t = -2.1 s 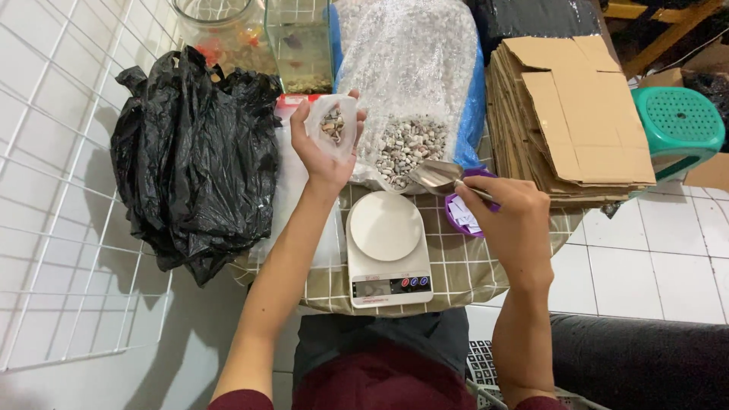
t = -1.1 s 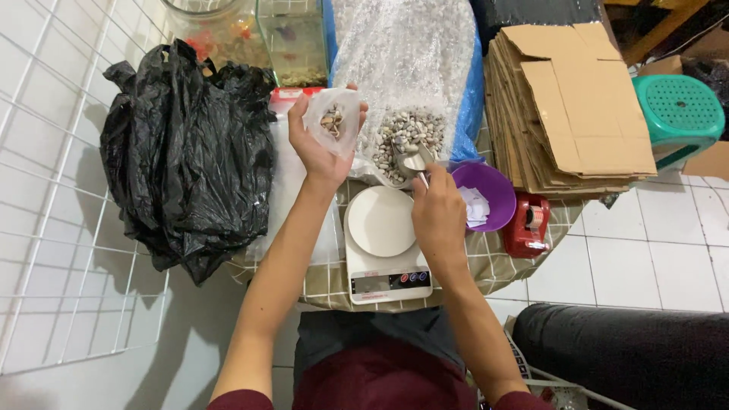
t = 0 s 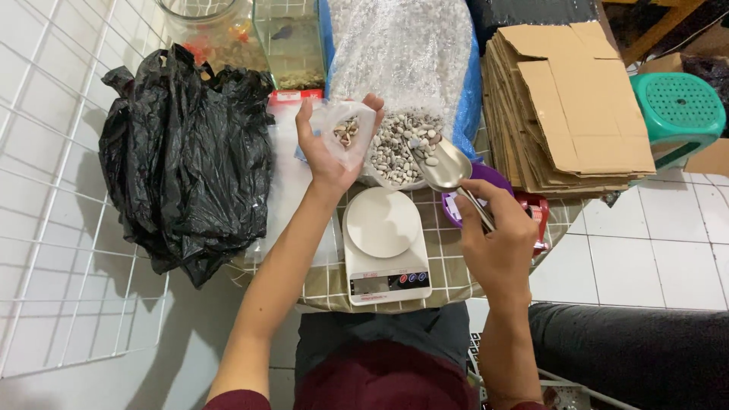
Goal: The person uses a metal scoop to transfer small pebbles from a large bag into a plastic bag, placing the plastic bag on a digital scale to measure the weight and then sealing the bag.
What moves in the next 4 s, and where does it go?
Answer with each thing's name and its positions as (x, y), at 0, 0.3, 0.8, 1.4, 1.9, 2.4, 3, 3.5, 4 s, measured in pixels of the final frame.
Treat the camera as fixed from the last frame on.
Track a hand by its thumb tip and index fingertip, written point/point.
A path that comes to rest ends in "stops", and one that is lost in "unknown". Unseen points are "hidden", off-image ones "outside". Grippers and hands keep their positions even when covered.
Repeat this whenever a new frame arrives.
metal scoop: (445, 167) (416, 168) (367, 152) (364, 148) (384, 150) (422, 147) (415, 175) (410, 170) (407, 171)
left hand: (307, 101)/(348, 102) (308, 103)/(355, 105) (316, 104)/(361, 104) (319, 103)/(354, 106) (322, 108)/(368, 105) (323, 108)/(360, 106) (316, 106)/(343, 102) stops
right hand: (457, 195)/(462, 184) (440, 199)/(439, 189) (383, 176)/(384, 165) (388, 169)/(385, 168) (410, 174)/(408, 174) (449, 178)/(450, 180) (428, 189)/(434, 188) (418, 189)/(423, 184) (414, 194)/(424, 187)

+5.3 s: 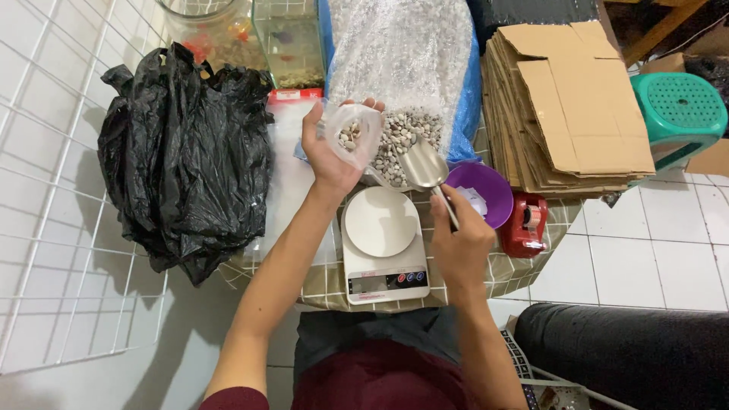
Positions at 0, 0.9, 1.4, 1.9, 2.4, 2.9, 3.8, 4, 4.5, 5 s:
metal scoop: (425, 169) (386, 146) (441, 153) (413, 168) (406, 165) (414, 166) (375, 143) (408, 142) (412, 169) (416, 165)
small clear plastic bag of pebbles: (352, 134) (359, 130) (363, 135) (360, 137) (353, 135) (352, 134) (353, 133) (353, 131) (336, 129) (350, 131)
left hand: (318, 106)/(351, 101) (334, 110)/(353, 108) (330, 109)/(353, 107) (328, 109)/(350, 107) (320, 108)/(347, 105) (318, 108)/(347, 103) (325, 108)/(367, 104) (321, 117)/(356, 108) (302, 106)/(338, 99) (314, 106)/(341, 102)
right hand: (431, 197)/(439, 187) (408, 172)/(407, 161) (460, 180)/(470, 172) (427, 186)/(432, 182) (415, 188)/(423, 185) (422, 197)/(430, 190) (404, 177)/(391, 169) (427, 180)/(432, 167) (425, 188)/(434, 184) (431, 190)/(437, 184)

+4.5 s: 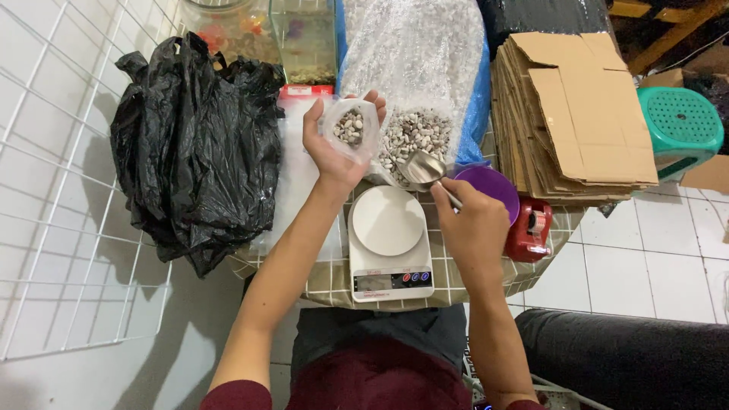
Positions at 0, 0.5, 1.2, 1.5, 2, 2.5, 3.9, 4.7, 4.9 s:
metal scoop: (423, 170) (429, 165) (416, 147) (423, 141) (418, 163) stops
small clear plastic bag of pebbles: (350, 126) (363, 129) (378, 131) (361, 122) (352, 121) (372, 127) (345, 197) (336, 202) (337, 202)
left hand: (317, 101)/(353, 97) (329, 102)/(356, 99) (350, 108)/(378, 100) (332, 101)/(361, 87) (322, 99)/(358, 92) (336, 100)/(381, 93) (366, 212)/(348, 190) (363, 217)/(342, 199) (360, 218)/(343, 203)
right hand: (435, 189)/(444, 185) (442, 190)/(448, 185) (435, 181)/(437, 173) (444, 179)/(450, 167) (431, 195)/(436, 181) (430, 187)/(444, 167) (409, 270)/(426, 233) (404, 277)/(434, 237) (405, 280)/(433, 241)

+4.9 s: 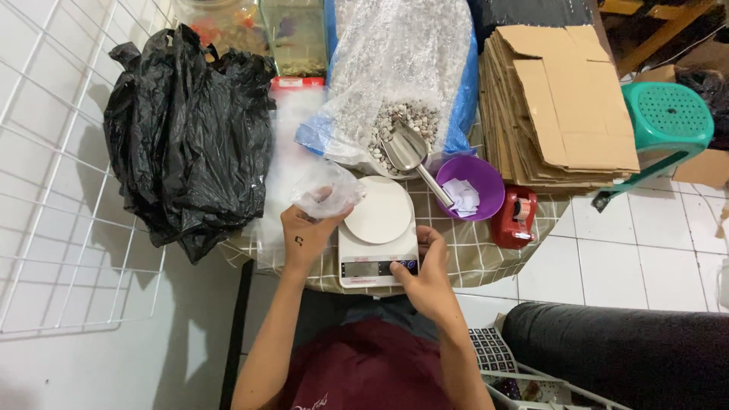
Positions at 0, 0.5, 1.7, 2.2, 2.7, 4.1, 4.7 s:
small clear plastic bag of pebbles: (327, 190) (327, 193) (330, 186) (309, 182) (341, 178) (381, 197) (381, 197)
left hand: (349, 205)/(333, 191) (349, 213)/(328, 193) (339, 192)/(343, 193) (318, 191)/(319, 172) (354, 199)/(355, 216) (327, 197)/(317, 172) (329, 198)/(329, 188)
right hand: (394, 267)/(422, 229) (397, 257)/(426, 226) (385, 218)/(386, 202) (357, 268)/(365, 221) (411, 226)/(406, 222) (450, 235)/(437, 238) (450, 236)/(439, 233)

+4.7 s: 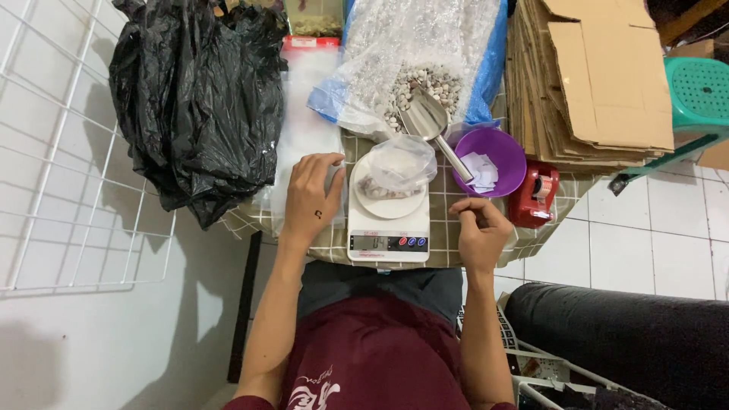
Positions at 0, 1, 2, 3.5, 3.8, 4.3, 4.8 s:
metal scoop: (426, 117) (436, 104) (430, 101) (456, 135) (455, 131) (483, 107) (458, 109)
left hand: (343, 168)/(343, 157) (395, 104)/(380, 94) (376, 95)/(376, 95) (396, 144)/(378, 131) (399, 138)/(379, 129) (368, 83)/(352, 96) (362, 74)/(349, 90)
right hand: (466, 212)/(455, 208) (480, 126)/(479, 111) (460, 111)/(462, 111) (505, 134)/(503, 119) (505, 130)/(506, 116) (522, 117)/(532, 107) (483, 112)/(489, 109)

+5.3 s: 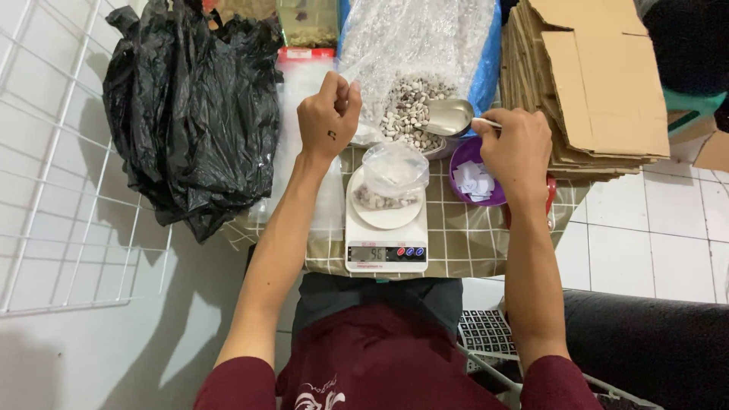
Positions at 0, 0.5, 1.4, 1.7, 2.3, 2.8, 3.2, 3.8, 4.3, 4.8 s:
metal scoop: (451, 117) (459, 109) (449, 140) (445, 146) (443, 143) (475, 121) (468, 119) (439, 127) (434, 129) (439, 122)
small clear plastic bag of pebbles: (392, 177) (392, 177) (392, 177) (392, 177) (392, 177) (392, 179) (387, 191) (387, 177) stops
left hand: (355, 86)/(343, 102) (353, 86)/(341, 102) (357, 90)/(344, 106) (358, 90)/(346, 106) (362, 93)/(348, 108) (379, 157)/(390, 146) (390, 172)/(383, 151) (364, 88)/(367, 97) (381, 111)/(376, 110) (381, 121)/(382, 116)
right hand: (479, 123)/(482, 118) (493, 122)/(493, 124) (498, 142)/(498, 131) (496, 139)/(495, 129) (497, 135)/(498, 126) (529, 130)/(535, 114) (510, 133)/(517, 120) (468, 134)/(473, 128) (457, 140)/(463, 142) (459, 138)/(465, 141)

